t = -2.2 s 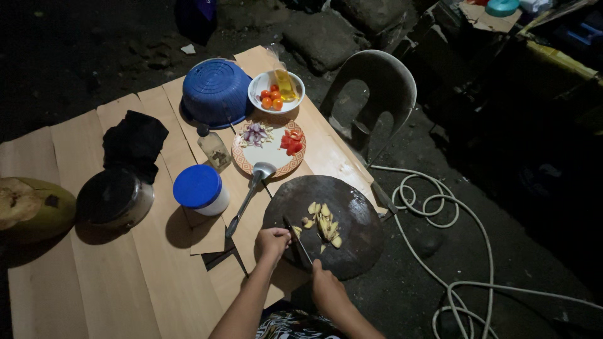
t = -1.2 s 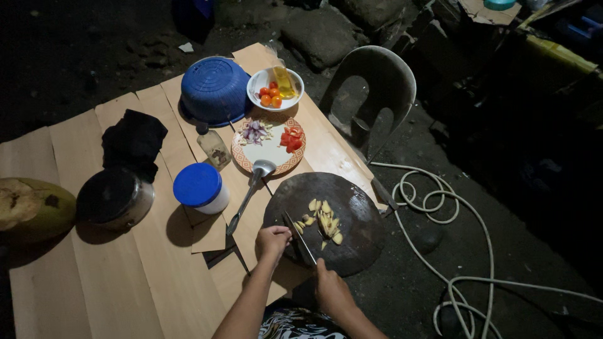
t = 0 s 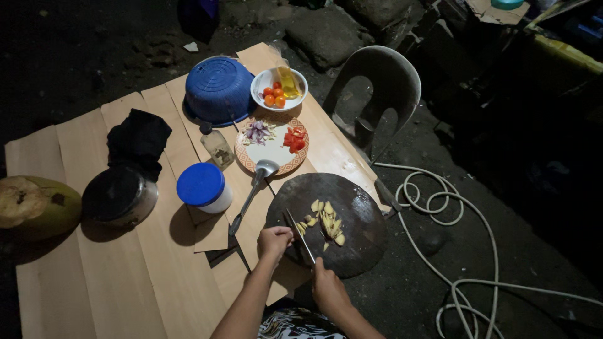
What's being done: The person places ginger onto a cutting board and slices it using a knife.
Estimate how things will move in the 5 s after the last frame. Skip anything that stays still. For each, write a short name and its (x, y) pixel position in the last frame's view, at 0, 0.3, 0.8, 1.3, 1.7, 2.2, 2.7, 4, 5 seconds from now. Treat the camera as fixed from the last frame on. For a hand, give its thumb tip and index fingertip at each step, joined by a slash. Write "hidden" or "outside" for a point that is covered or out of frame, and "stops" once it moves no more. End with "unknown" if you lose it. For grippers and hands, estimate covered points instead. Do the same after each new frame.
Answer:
kitchen knife: (302, 239) (301, 240) (300, 242) (299, 242) (302, 241) (307, 256) (310, 261) (311, 240) (308, 239)
piece of ginger: (292, 235) (292, 237) (292, 239) (291, 239) (296, 238) (314, 221) (316, 223) (298, 234) (297, 235)
left hand: (292, 233)/(292, 231) (291, 235)/(291, 232) (292, 236)/(291, 233) (291, 236)/(292, 232) (293, 236)/(293, 233) (321, 216)/(315, 211) (316, 224)/(313, 221) (298, 235)/(297, 227) (296, 236)/(298, 230)
right hand: (316, 278)/(319, 269) (321, 277)/(320, 269) (319, 280)/(318, 266) (318, 281)/(317, 263) (323, 276)/(323, 262) (326, 285)/(324, 265) (329, 288)/(326, 269) (323, 273)/(327, 269) (323, 279)/(324, 268)

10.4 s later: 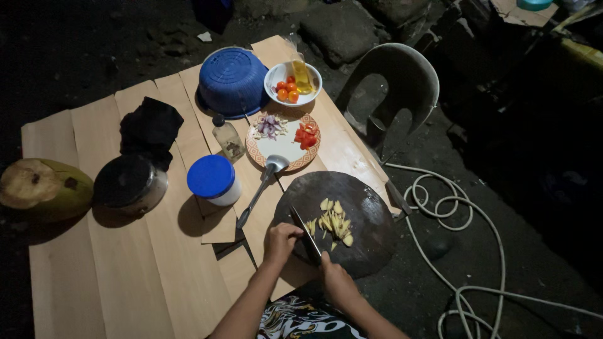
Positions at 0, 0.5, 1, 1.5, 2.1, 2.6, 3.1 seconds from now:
right hand: (325, 272)/(324, 262) (331, 280)/(329, 268) (330, 283)/(328, 268) (324, 276)/(324, 257) (328, 286)/(329, 269) stops

